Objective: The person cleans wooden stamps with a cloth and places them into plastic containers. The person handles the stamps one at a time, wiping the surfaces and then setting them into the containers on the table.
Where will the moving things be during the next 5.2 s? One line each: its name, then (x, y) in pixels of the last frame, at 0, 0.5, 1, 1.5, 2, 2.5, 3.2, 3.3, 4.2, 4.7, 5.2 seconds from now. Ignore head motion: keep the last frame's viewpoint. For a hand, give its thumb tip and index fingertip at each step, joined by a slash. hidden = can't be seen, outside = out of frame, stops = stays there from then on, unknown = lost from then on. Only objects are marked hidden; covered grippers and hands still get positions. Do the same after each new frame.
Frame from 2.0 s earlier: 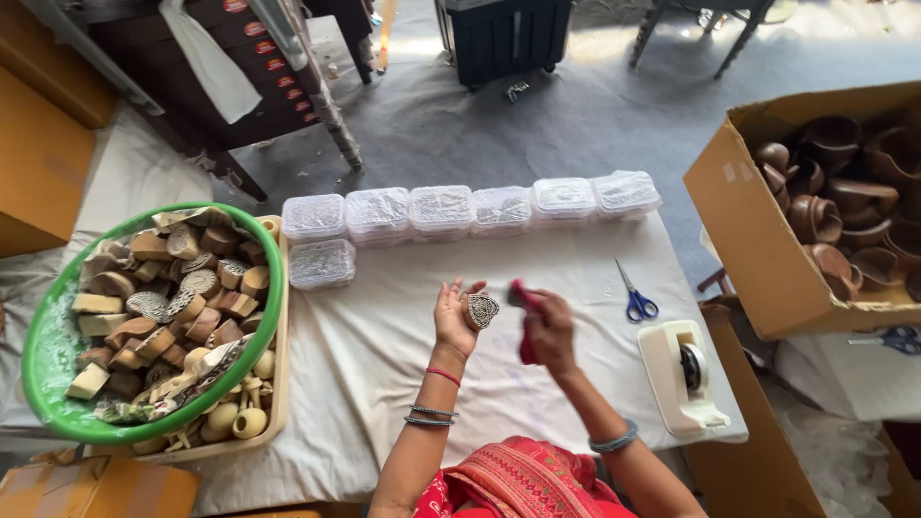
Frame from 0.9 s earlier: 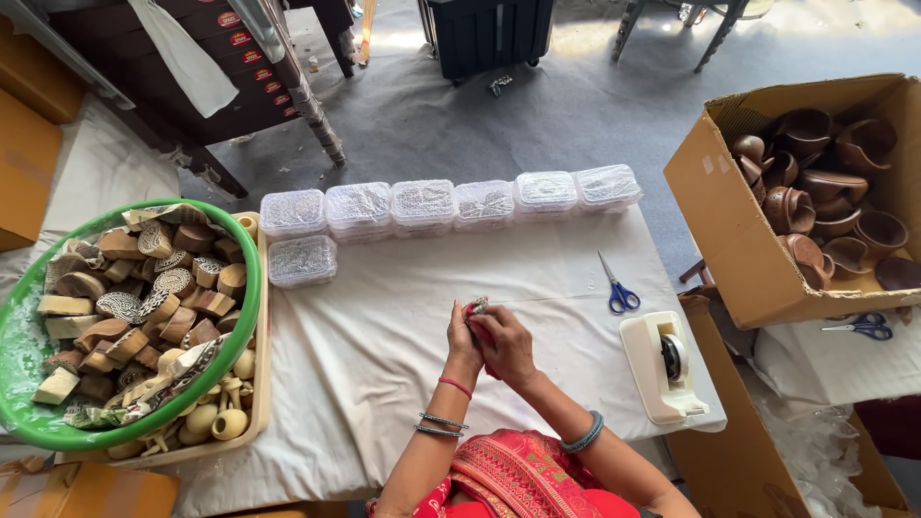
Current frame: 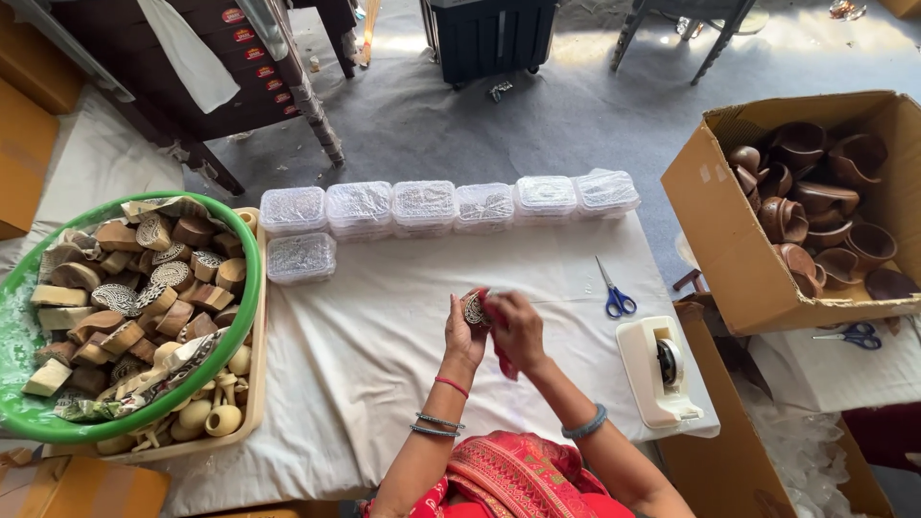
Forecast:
carved wooden stamp: (473, 309) (480, 316) (483, 313) (485, 309) (490, 309) (482, 304) (490, 308) (492, 307) (482, 306) stops
red cloth: (499, 335) (498, 330) (480, 308) (507, 342) (504, 345) (496, 344) (507, 338) (509, 338) (497, 322) (478, 300) (496, 306)
left hand: (450, 294)/(477, 288) (461, 299)/(484, 294) (457, 296)/(482, 291) (461, 291)/(484, 286) (481, 291)/(467, 266) (469, 290)/(483, 279) (479, 293)/(492, 289) (480, 294)/(490, 284) (475, 296)/(474, 290) (459, 290)/(465, 286) (463, 292)/(467, 288)
right hand: (491, 321)/(484, 307) (496, 314)/(491, 297) (492, 334)/(487, 320) (504, 328)/(495, 307) (502, 302)/(496, 291) (492, 308)/(485, 294) (485, 326)/(497, 296) (490, 323)/(506, 311) (496, 309)/(494, 286) (484, 334)/(472, 309) (490, 323)/(482, 301)

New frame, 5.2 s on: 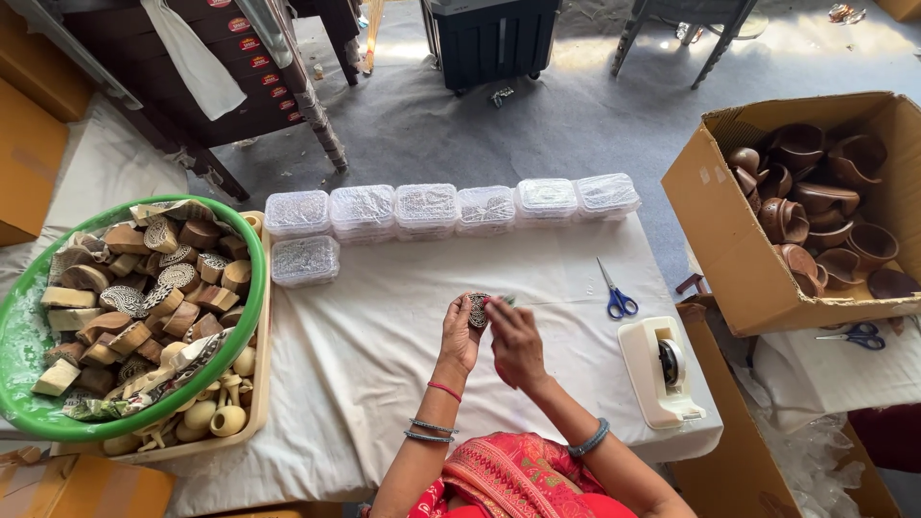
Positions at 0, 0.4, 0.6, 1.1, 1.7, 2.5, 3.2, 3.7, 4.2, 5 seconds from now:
red cloth: (497, 312) (487, 342) (486, 338) (500, 348) (502, 341) (508, 347) (504, 350) (508, 349) (488, 312) (489, 326)
left hand: (464, 299)/(468, 295) (456, 300)/(475, 295) (454, 301)/(470, 298) (475, 299)/(485, 298) (486, 308)/(489, 300) (484, 311)/(472, 294) (492, 314)/(460, 281) (488, 315)/(468, 288) (475, 319)/(456, 276) (486, 319)/(476, 296)
right hand: (491, 330)/(483, 307) (490, 320)/(489, 293) (485, 339)/(480, 314) (509, 297)/(498, 287) (492, 321)/(503, 297) (507, 304)/(507, 303) (501, 322)/(492, 294) (492, 322)/(493, 306) (493, 339)/(471, 321) (489, 320)/(481, 293)

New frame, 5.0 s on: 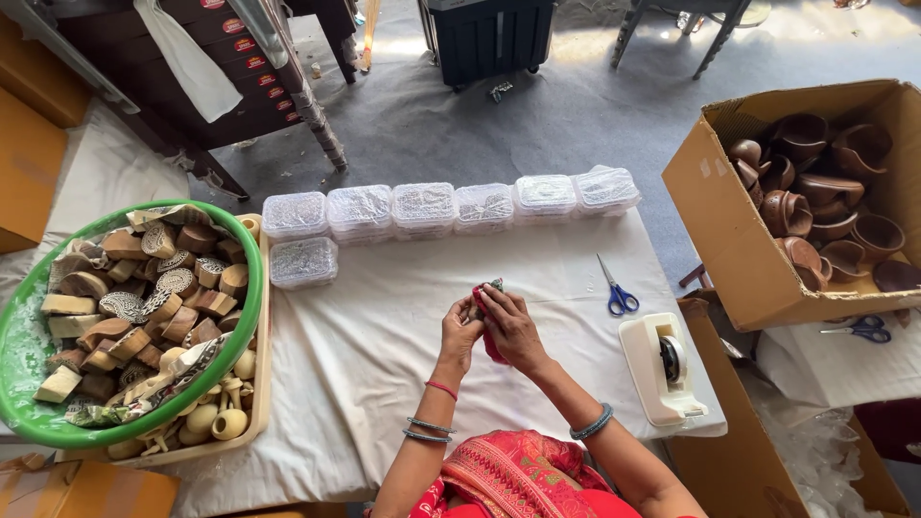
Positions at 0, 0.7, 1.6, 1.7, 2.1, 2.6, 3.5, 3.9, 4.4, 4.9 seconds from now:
red cloth: (489, 325) (503, 334) (473, 302) (469, 305) (478, 306) (478, 302) (494, 332) (503, 340) (499, 327) (490, 318)
left hand: (487, 317)/(477, 295) (450, 305)/(462, 297) (457, 298)/(466, 291) (450, 294)/(462, 291) (460, 296)/(473, 293) (455, 297)/(467, 296) (478, 303)/(477, 291) (477, 305)/(466, 290) (500, 318)/(482, 285) (494, 320)/(473, 287)
right hand: (489, 318)/(481, 292) (496, 314)/(496, 302) (479, 321)/(471, 300) (478, 338)/(464, 319) (482, 327)/(473, 307) (482, 326)/(467, 308) (502, 307)/(499, 284) (509, 307)/(504, 290) (500, 310)/(488, 292) (496, 330)/(477, 316)

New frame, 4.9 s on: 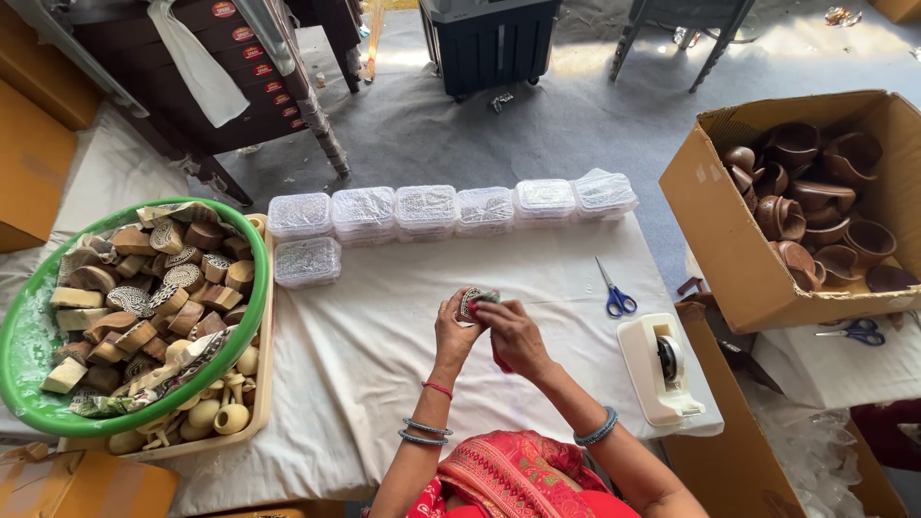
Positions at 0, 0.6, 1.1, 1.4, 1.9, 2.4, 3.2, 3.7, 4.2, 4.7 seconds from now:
carved wooden stamp: (469, 305) (468, 314) (484, 303) (484, 304) (485, 310) (485, 313) (484, 319) (482, 310) (481, 303) (478, 300)
red cloth: (486, 317) (479, 306) (501, 351) (500, 351) (503, 328) (494, 335) (501, 354) (503, 331) (495, 334) (496, 328)
left hand: (491, 319)/(471, 287) (491, 324)/(474, 290) (497, 319)/(485, 284) (493, 316)/(481, 285) (496, 326)/(475, 293) (489, 324)/(477, 286) (475, 314)/(481, 307) (481, 311)/(476, 301) (477, 308)/(464, 305) (479, 309)/(470, 289)
right hand: (493, 328)/(474, 314) (487, 331)/(471, 317) (509, 311)/(498, 297) (499, 316)/(497, 296) (511, 301)/(509, 278) (493, 326)/(483, 312) (486, 331)/(493, 302) (509, 300)/(508, 294) (483, 319)/(493, 302) (495, 302)/(498, 288)

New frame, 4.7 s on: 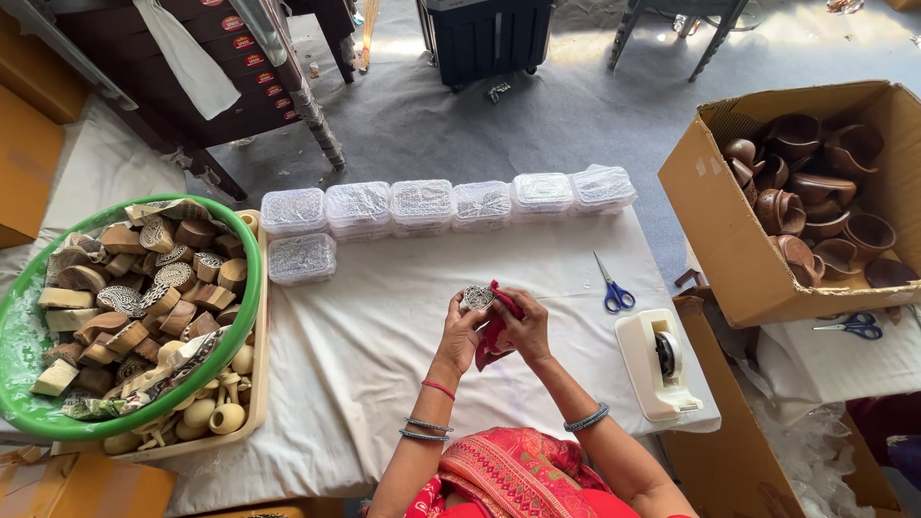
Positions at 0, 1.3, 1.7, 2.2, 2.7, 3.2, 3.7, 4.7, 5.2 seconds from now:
carved wooden stamp: (476, 299) (475, 306) (478, 297) (478, 289) (467, 282) (483, 284) (490, 290) (472, 306) (475, 296)
red cloth: (495, 328) (486, 298) (494, 292) (501, 309) (487, 319) (496, 322) (501, 324) (490, 335) (503, 341)
left hand: (478, 309)/(469, 288) (492, 314)/(475, 284) (494, 311)/(475, 280) (496, 302)/(474, 272) (486, 293)/(470, 273) (491, 297)/(482, 276) (503, 301)/(491, 279) (462, 288)/(481, 285) (458, 287)/(467, 274)
right hand: (494, 303)/(497, 288) (491, 316)/(474, 293) (500, 312)/(483, 284) (502, 301)/(485, 271) (501, 312)/(485, 277) (507, 301)/(499, 269) (513, 285)/(508, 279) (486, 317)/(482, 296) (504, 308)/(500, 293)

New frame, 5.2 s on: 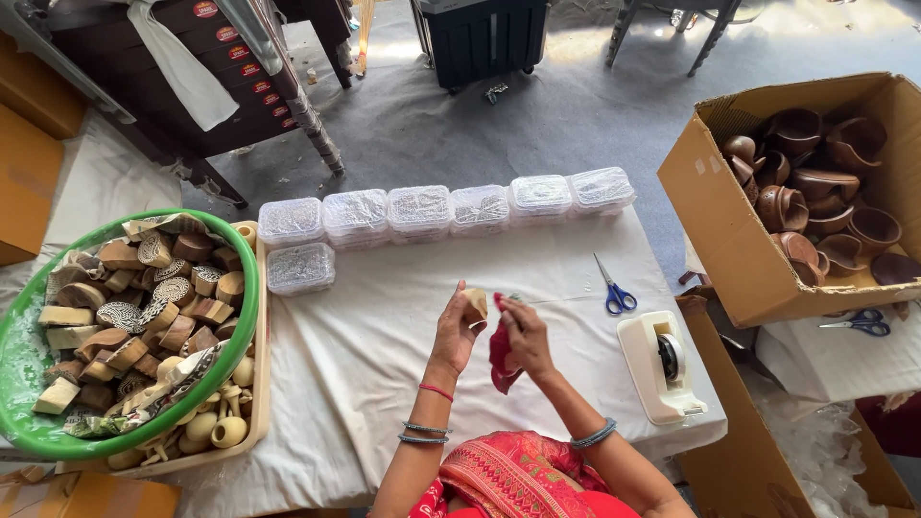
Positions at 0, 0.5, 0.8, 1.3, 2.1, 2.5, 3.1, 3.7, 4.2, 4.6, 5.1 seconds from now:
carved wooden stamp: (473, 304) (486, 309) (478, 307) (484, 305) (500, 307) (496, 313) (484, 310) (481, 314) (485, 313) (468, 321) (487, 326)
left hand: (456, 295)/(465, 281) (507, 326)/(479, 275) (488, 308)/(469, 282) (483, 308)/(485, 285) (513, 338)/(497, 300) (511, 329)/(500, 299) (501, 327)/(484, 290) (496, 324)/(482, 310) (485, 318)/(485, 294) (451, 307)/(463, 308) (465, 311)/(491, 321)
right hand: (502, 315)/(498, 300) (502, 296)/(491, 287) (500, 314)/(490, 295) (497, 304)/(498, 289) (513, 302)/(513, 292) (514, 306)/(511, 298) (501, 311)/(491, 296) (507, 335)/(484, 322) (501, 307)/(491, 292) (498, 355)/(479, 332) (501, 309)/(485, 307)

